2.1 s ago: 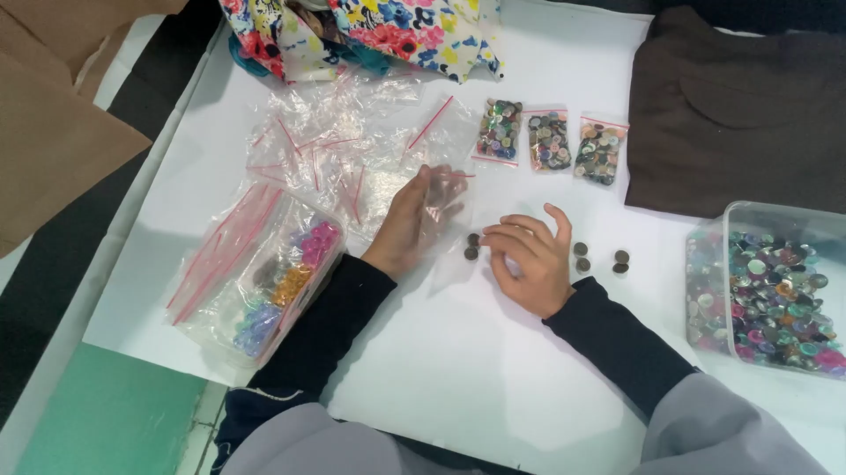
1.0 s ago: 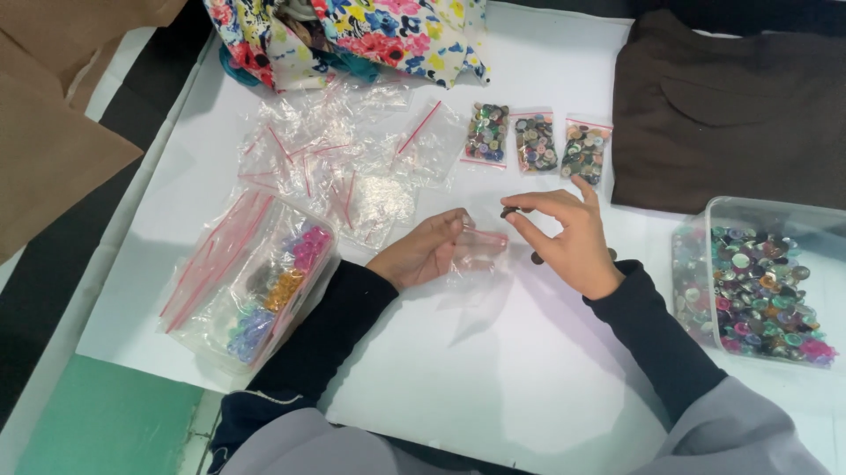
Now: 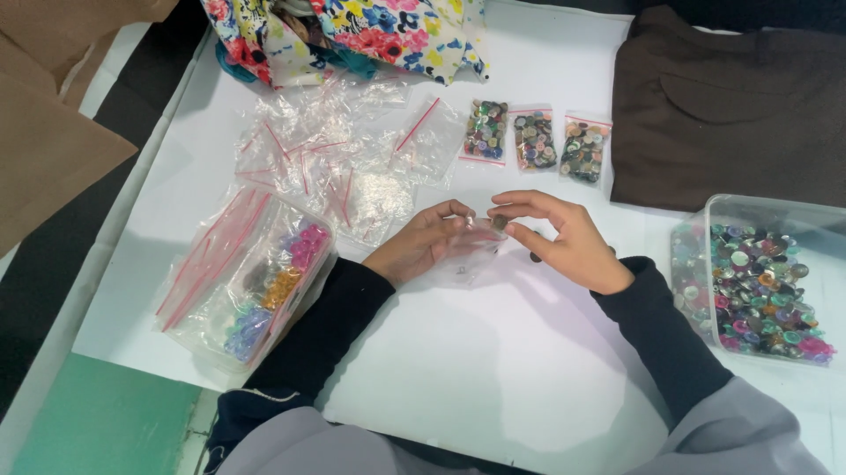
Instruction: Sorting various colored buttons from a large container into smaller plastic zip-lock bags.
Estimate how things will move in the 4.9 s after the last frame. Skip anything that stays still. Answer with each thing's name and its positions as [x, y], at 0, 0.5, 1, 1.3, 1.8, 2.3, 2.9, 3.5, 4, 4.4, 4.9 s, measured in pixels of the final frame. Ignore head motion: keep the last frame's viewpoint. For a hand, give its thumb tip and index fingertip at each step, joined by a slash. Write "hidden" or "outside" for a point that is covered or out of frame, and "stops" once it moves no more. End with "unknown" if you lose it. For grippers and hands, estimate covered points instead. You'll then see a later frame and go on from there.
small clear zip-lock bag: [472, 256] [473, 258] [473, 237] [463, 234] [488, 252] [503, 262] [491, 247] [509, 261] [521, 265] stops
pair of dark buttons: [500, 222] [496, 234] [469, 256] [459, 255] [481, 275] [499, 283] hidden hidden hidden hidden hidden
pair of dark buttons: hidden hidden [495, 243] [489, 249] [536, 208] [518, 226] hidden hidden hidden hidden hidden
pair of dark buttons: [535, 255] [535, 255] [535, 255] [535, 255] [535, 255] [535, 255] [535, 255] [574, 216] [561, 236] hidden hidden
pair of dark buttons: [573, 254] [573, 254] [573, 254] [573, 254] [573, 254] [573, 254] [573, 254] [573, 254] [573, 254] [573, 254] [596, 216]
left hand: [468, 217]/[474, 216] [471, 224]/[478, 221] [453, 205]/[461, 205] [437, 191]/[447, 192] [476, 218]/[477, 211] [501, 229]/[504, 222] [477, 200]/[482, 202] [508, 225]/[509, 221] [525, 235]/[528, 226] [516, 219]/[519, 214] [523, 226]/[523, 217]
right hand: [508, 226]/[490, 199] [510, 236]/[488, 198] [524, 215]/[506, 186] [498, 254]/[488, 245] [539, 217]/[526, 200] [527, 229]/[516, 222] [533, 259]/[525, 234] [566, 228]/[556, 209] [559, 245]/[542, 232] [571, 250]/[567, 229] [583, 221]/[579, 217]

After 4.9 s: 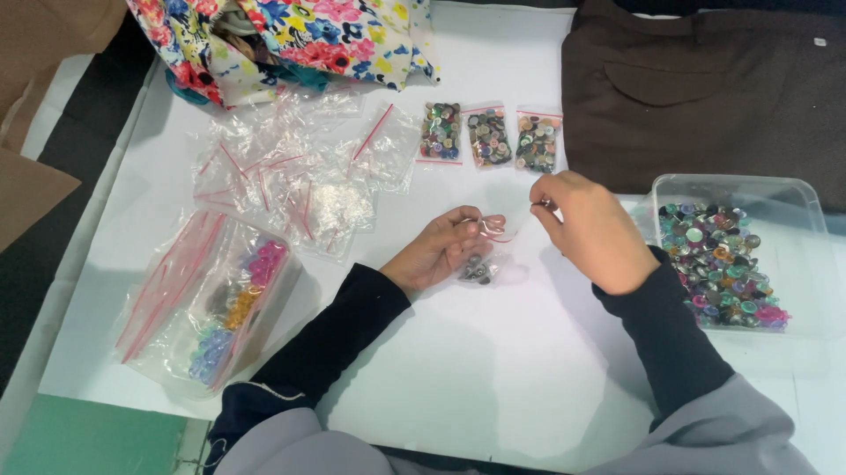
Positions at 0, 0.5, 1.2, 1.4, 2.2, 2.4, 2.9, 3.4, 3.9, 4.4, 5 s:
small clear zip-lock bag: [482, 256] [486, 257] [485, 258] [487, 260] [474, 230] [497, 212] [488, 223] [495, 210] [503, 213] [504, 217] [502, 224]
pair of dark buttons: [546, 205] [515, 218] hidden hidden hidden hidden hidden hidden hidden hidden hidden
pair of dark buttons: hidden hidden [553, 213] [523, 221] hidden hidden hidden hidden hidden hidden hidden
left hand: [480, 222]/[482, 212] [485, 226]/[488, 217] [486, 223]/[491, 214] [490, 232]/[494, 222] [450, 192]/[465, 193] [472, 209]/[460, 180] [490, 229]/[490, 226] [492, 238]/[486, 227] [495, 241]/[486, 223] [496, 230]/[491, 223] [484, 231]/[486, 227]
right hand: [540, 211]/[535, 208] [517, 222]/[509, 215] [549, 222]/[543, 212] [515, 231]/[511, 213] [479, 229]/[479, 208] [501, 208]/[501, 201] [495, 219]/[497, 213] [498, 213]/[497, 212] [495, 220]/[492, 216] stops

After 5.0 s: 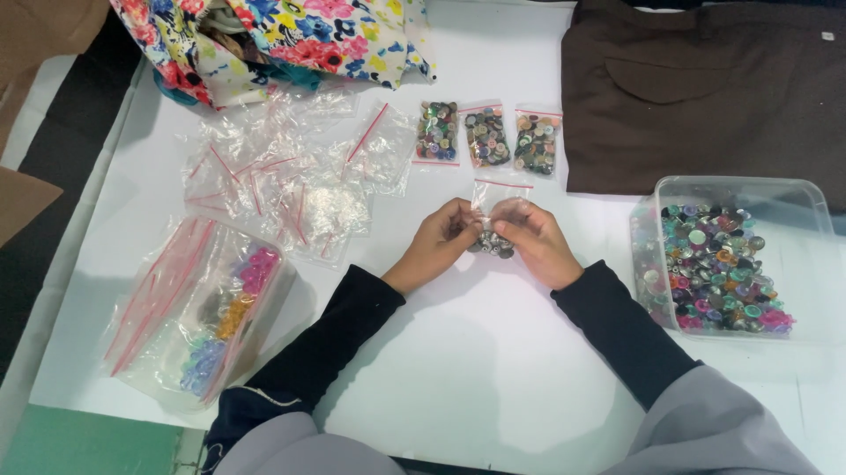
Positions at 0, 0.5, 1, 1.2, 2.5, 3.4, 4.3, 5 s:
small clear zip-lock bag: [497, 220] [490, 252] [488, 246] [486, 247] [327, 288] [199, 310] [229, 301] [224, 307]
left hand: [479, 228]/[481, 224] [478, 220]/[477, 223] [474, 210]/[469, 219] [472, 209]/[469, 217] [272, 294]/[262, 310] [127, 327]/[81, 321] [201, 357]/[169, 341] [188, 380]/[210, 374]
right hand: [495, 221]/[491, 210] [493, 216]/[496, 233] [502, 208]/[510, 228] [499, 207]/[509, 230] [296, 296]/[298, 297] [153, 295]/[141, 285] [202, 299]/[176, 289] [194, 318]/[197, 321]

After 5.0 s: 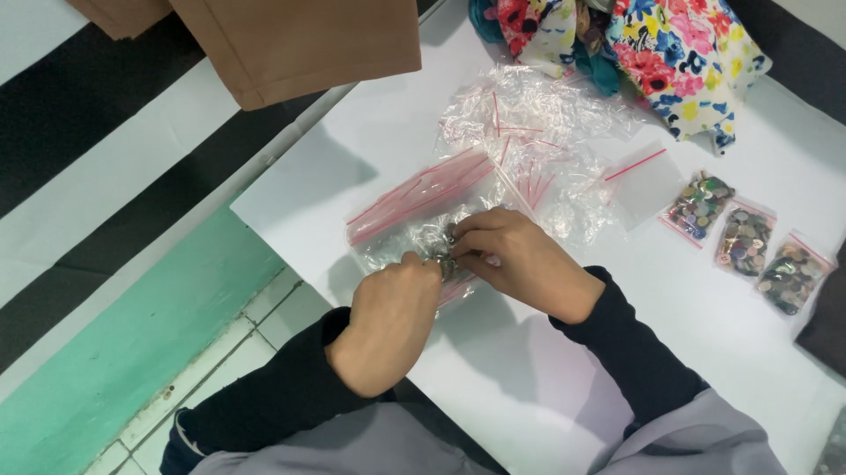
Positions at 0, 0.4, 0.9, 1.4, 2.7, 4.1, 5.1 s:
left hand: [392, 292]/[417, 301] [469, 290]/[487, 280] [577, 331]/[573, 314] [700, 384]/[699, 370] [820, 455]/outside outside [837, 456]/[837, 461]
right hand: [458, 257]/[459, 260] [484, 246]/[481, 232] [595, 312]/[590, 304] [708, 393]/[720, 376] outside outside outside

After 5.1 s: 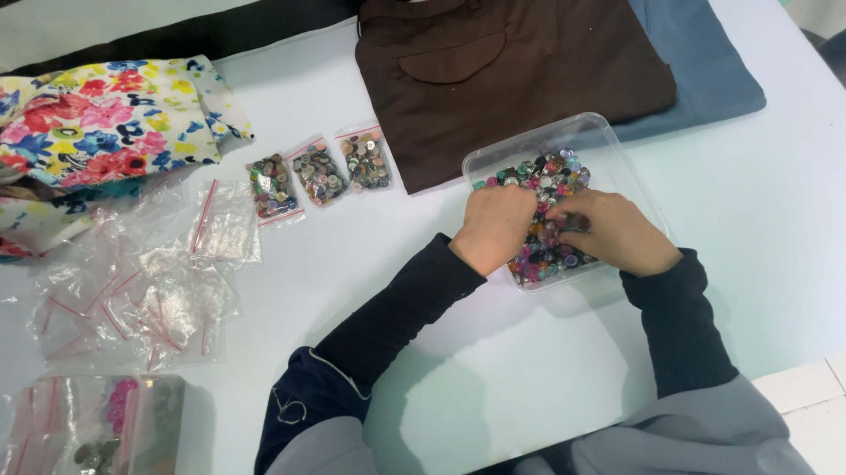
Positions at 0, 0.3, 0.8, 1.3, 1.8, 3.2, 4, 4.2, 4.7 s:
teal button: hidden hidden hidden hidden [548, 212] [383, 256] hidden hidden hidden
left hand: [511, 221]/[511, 227] [520, 205]/[538, 188] [511, 231]/[528, 219] [521, 220]/[528, 212] [543, 218]/[554, 207] [388, 263]/[389, 252] [458, 233]/[455, 212] [500, 203]/[505, 193] [510, 228]/[508, 220]
right hand: [563, 238]/[550, 218] [567, 209]/[554, 196] [572, 200]/[561, 188] [578, 204]/[564, 183] [579, 193]/[573, 183] [421, 251]/[417, 241] [517, 263]/[503, 263] [590, 177]/[569, 172] [526, 243]/[521, 237]

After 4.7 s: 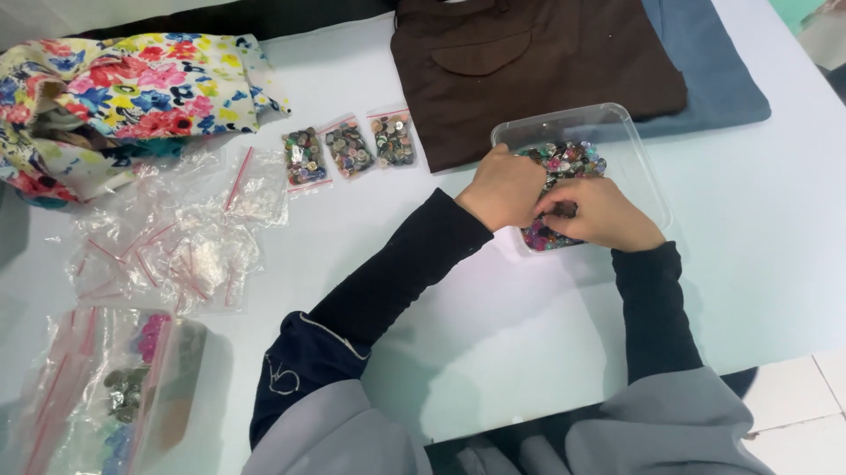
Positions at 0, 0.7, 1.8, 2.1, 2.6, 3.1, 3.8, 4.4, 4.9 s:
teal button: hidden hidden [398, 223] [398, 223] [398, 223] [398, 223] [398, 223] [366, 222] [367, 225]
teal button: hidden hidden [435, 216] [414, 218] [383, 222] [380, 218] [404, 218] stops
translucent green button: hidden hidden [427, 165] [388, 189] hidden hidden hidden hidden hidden
left hand: [528, 211]/[526, 202] [528, 195]/[534, 175] [423, 177]/[426, 162] [384, 196]/[388, 184] [358, 226]/[355, 218] [347, 223]/[345, 216] [356, 231]/[349, 214] [370, 227]/[366, 219] [350, 188]/[354, 172]
right hand: [544, 221]/[539, 216] [519, 228]/[541, 220] [427, 175]/[415, 164] [390, 195]/[381, 189] [388, 228]/[378, 220] [388, 220]/[378, 215] [409, 223]/[404, 208] [413, 220]/[402, 210] [444, 207]/[431, 184]

